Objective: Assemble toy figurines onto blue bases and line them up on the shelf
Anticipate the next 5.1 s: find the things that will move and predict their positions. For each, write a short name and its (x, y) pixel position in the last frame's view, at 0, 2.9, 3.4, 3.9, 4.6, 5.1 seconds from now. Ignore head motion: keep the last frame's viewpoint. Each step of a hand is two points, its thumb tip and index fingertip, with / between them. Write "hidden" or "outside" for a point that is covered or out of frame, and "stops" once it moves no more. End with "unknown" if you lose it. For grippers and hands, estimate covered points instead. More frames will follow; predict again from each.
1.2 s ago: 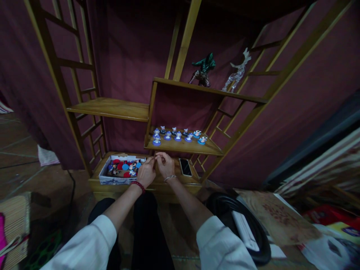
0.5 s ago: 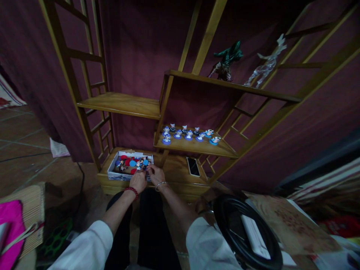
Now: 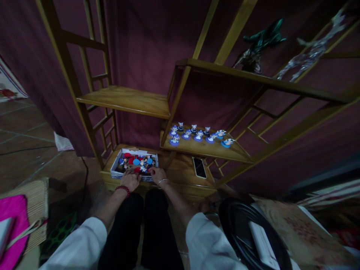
right hand: (152, 171)/(148, 171) (143, 171)/(141, 168) (143, 169)/(140, 167) (142, 170)/(140, 169) (143, 168)/(143, 163) (143, 168)/(140, 160)

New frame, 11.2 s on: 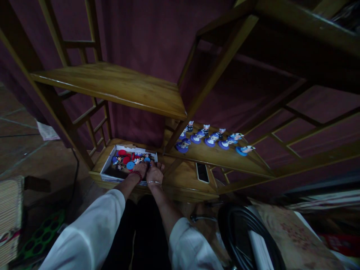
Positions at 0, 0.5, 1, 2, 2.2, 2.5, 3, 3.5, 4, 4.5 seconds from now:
small white and purple figurine: hidden hidden hidden (151, 170) (151, 171) (151, 171) (152, 171) (153, 171) (156, 172) (159, 175)
right hand: (150, 165)/(150, 164) (151, 167)/(149, 162) (152, 165)/(150, 159) (149, 171)/(146, 164) (149, 172)/(146, 164) (148, 172)/(146, 164) (149, 171)/(146, 164) (151, 171)/(148, 164) (154, 172)/(150, 166) (157, 176)/(156, 167)

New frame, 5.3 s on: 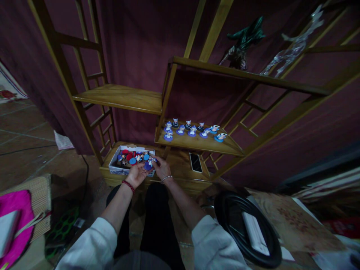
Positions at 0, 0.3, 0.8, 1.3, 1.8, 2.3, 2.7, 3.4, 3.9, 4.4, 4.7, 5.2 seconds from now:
round purple-blue base: (147, 167) (149, 167) (151, 168) (152, 168) (153, 168) (154, 169) (154, 169) (159, 170) stops
small white and purple figurine: (151, 162) (150, 163) (154, 162) (155, 162) (155, 162) (156, 163) (156, 162) (160, 164) (163, 165) stops
left hand: (146, 165)/(147, 161) (147, 168)/(149, 161) (151, 170)/(151, 163) (152, 170)/(153, 163) (152, 170)/(153, 164) (152, 170)/(153, 165) (152, 170)/(154, 164) (156, 172)/(158, 167) (158, 173)/(158, 167) stops
right hand: (153, 162)/(151, 157) (153, 163)/(151, 157) (155, 165)/(151, 157) (157, 165)/(152, 157) (157, 165)/(153, 157) (157, 166)/(151, 159) (156, 165)/(151, 160) (159, 168)/(155, 163) (161, 168)/(159, 163) stops

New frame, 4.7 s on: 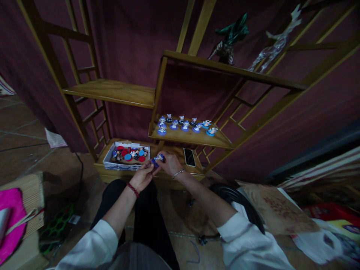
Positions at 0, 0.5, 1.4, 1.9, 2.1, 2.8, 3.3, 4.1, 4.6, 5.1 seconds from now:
round purple-blue base: (155, 163) (155, 163) (153, 164) (154, 165) (154, 165) (155, 164) (157, 162) (162, 159) (166, 157) (171, 154)
small white and purple figurine: (160, 157) (159, 158) (155, 159) (156, 160) (156, 160) (158, 159) (160, 157) (164, 154) (168, 152) (172, 149)
left hand: (154, 166)/(154, 160) (153, 165)/(152, 162) (150, 167)/(150, 166) (151, 167)/(151, 166) (151, 167)/(151, 166) (153, 167)/(152, 163) (155, 166)/(154, 160) (160, 161)/(161, 155) (164, 159)/(165, 152) (168, 156)/(169, 149)
right hand: (157, 160)/(157, 157) (156, 161)/(154, 156) (155, 163)/(150, 158) (154, 164)/(151, 160) (154, 164)/(151, 160) (157, 163)/(153, 158) (159, 162)/(155, 154) (165, 156)/(162, 149) (168, 158)/(166, 146) (171, 159)/(171, 143)

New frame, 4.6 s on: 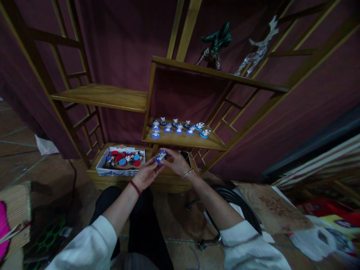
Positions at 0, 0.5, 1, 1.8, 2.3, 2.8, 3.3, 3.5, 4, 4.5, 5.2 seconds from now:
round purple-blue base: (160, 160) (164, 158) (170, 154) (173, 147) (173, 142) (172, 139) stops
small white and purple figurine: (162, 155) (166, 153) (171, 149) (175, 141) (175, 137) (173, 133) stops
left hand: (158, 163)/(159, 155) (162, 160)/(163, 153) (168, 157)/(169, 149) (171, 149)/(169, 146) (168, 150)/(171, 141) (171, 148)/(168, 138) stops
right hand: (162, 162)/(160, 150) (164, 162)/(165, 147) (169, 158)/(170, 144) (172, 151)/(174, 139) (172, 145)/(174, 133) (170, 142)/(173, 130) stops

